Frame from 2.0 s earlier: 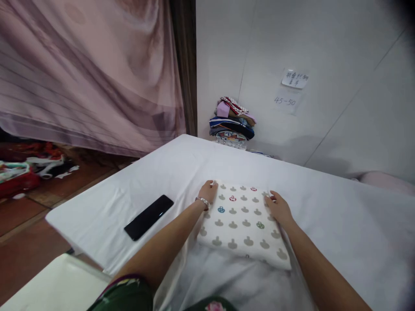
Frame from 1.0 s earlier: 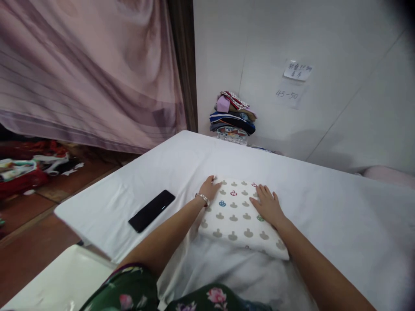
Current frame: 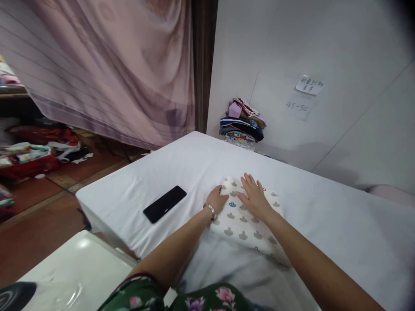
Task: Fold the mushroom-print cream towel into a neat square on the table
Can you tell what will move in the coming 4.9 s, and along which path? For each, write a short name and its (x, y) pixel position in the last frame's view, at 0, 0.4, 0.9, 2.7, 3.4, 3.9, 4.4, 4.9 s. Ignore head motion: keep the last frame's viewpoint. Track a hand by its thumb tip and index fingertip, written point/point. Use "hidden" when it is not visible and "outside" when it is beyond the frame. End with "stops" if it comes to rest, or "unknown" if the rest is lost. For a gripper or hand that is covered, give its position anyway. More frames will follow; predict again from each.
cream mushroom-print towel: (250, 214) (250, 214) (251, 216) (249, 223) stops
left hand: (227, 195)/(224, 187) (225, 196)/(223, 187) (223, 188)/(227, 192) (229, 186)/(232, 192) (233, 180)/(235, 185) (231, 174)/(235, 184) (235, 179)/(234, 185) (239, 182)/(239, 186)
right hand: (237, 194)/(239, 179) (225, 194)/(228, 185) (229, 192)/(231, 182) (235, 184)/(232, 174) (236, 180)/(228, 174) (234, 178)/(226, 172) (244, 188)/(239, 177) (264, 196)/(253, 189)

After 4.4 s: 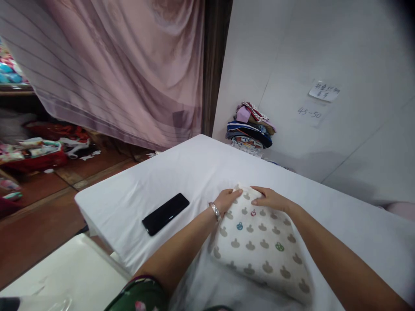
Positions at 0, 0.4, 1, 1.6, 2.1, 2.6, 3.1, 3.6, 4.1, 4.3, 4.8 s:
cream mushroom-print towel: (258, 239) (263, 240) (265, 243) (270, 169) (253, 208) stops
left hand: (244, 191)/(242, 197) (250, 197)/(249, 200) (252, 200)/(252, 202) (239, 176)/(246, 165) (221, 218)/(232, 212) (240, 226)/(243, 218) (241, 231)/(246, 220) (237, 225)/(242, 222) (246, 234)/(245, 226) (247, 231)/(245, 226) (246, 230)/(245, 226)
right hand: (254, 202)/(248, 187) (277, 214)/(263, 203) (296, 229)/(280, 217) (296, 191)/(285, 179) (282, 243)/(267, 226) (273, 234)/(268, 228) (278, 238)/(268, 225) (282, 239)/(271, 229) (277, 247)/(270, 235) (273, 238)/(268, 234) (267, 235)/(264, 233)

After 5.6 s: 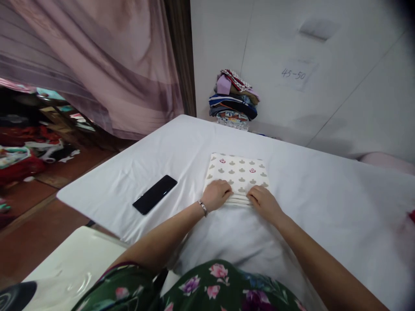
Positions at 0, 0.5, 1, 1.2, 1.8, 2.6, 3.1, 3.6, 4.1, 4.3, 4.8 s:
left hand: (232, 193)/(230, 195) (234, 195)/(231, 195) (234, 195)/(231, 194) (233, 193)/(231, 194) (234, 194)/(231, 195) (228, 197)/(235, 196) (234, 197)/(233, 198) (233, 194)/(233, 194) (232, 200)/(232, 200) (234, 200)/(234, 196) (236, 201)/(233, 200)

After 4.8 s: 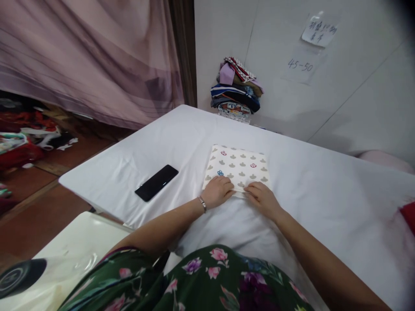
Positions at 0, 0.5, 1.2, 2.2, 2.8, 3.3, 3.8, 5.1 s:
cream mushroom-print towel: (237, 169) (237, 169) (237, 169) (236, 171) (236, 171) (236, 172) (236, 172) (239, 187)
left hand: (235, 191)/(232, 190) (233, 187)/(231, 189) (236, 184)/(233, 179) (230, 168)/(228, 158) (233, 159)/(228, 150) (218, 162)/(209, 154) (219, 171)/(210, 162) (217, 176)/(219, 179)
right hand: (247, 192)/(243, 192) (245, 188)/(244, 192) (246, 192)/(244, 195) (243, 173)/(246, 164) (240, 161)/(245, 153) (266, 174)/(269, 169) (263, 176)/(259, 182) (267, 190)/(256, 191)

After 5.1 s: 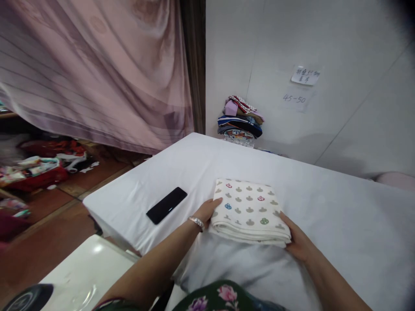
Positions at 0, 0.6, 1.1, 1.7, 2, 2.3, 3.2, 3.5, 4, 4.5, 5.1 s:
cream mushroom-print towel: (248, 211) (249, 213) (251, 196) (244, 199) stops
left hand: (225, 198)/(227, 201) (225, 201)/(227, 204) (231, 179)/(232, 173) (209, 181)/(208, 185) (216, 189)/(215, 195) (218, 191)/(218, 195) (214, 187)/(210, 178) (211, 182)/(214, 180) (209, 182)/(212, 180) (210, 182)/(212, 181) (211, 187)/(216, 180)
right hand: (277, 214)/(265, 215) (276, 222)/(268, 216) (280, 211)/(275, 203) (256, 231)/(252, 231) (229, 222)/(233, 221) (233, 220)/(232, 220) (236, 211)/(232, 206) (235, 212)/(231, 205) (230, 218)/(223, 211) (226, 226)/(221, 215) (217, 217)/(221, 203)

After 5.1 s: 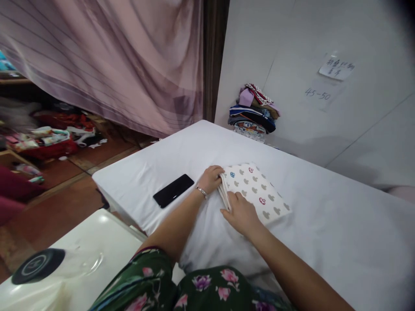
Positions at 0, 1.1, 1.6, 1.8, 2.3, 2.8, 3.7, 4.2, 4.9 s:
cream mushroom-print towel: (253, 194) (252, 195) (252, 195) (252, 194) (252, 193) (249, 194) (266, 215) (265, 215) (269, 218)
left hand: (219, 178)/(225, 172) (216, 177)/(223, 174) (216, 177)/(216, 180) (224, 182)/(220, 190) (224, 183)/(222, 189) (224, 182)/(215, 176) (243, 195)/(232, 183) (244, 198)/(232, 188) (247, 201)/(244, 205)
right hand: (224, 209)/(228, 196) (234, 208)/(228, 201) (230, 209)/(228, 204) (227, 207)/(229, 207) (237, 201)/(232, 200) (269, 190)/(271, 187) (294, 212)/(293, 209) (291, 207)/(294, 201) (292, 209)/(295, 201)

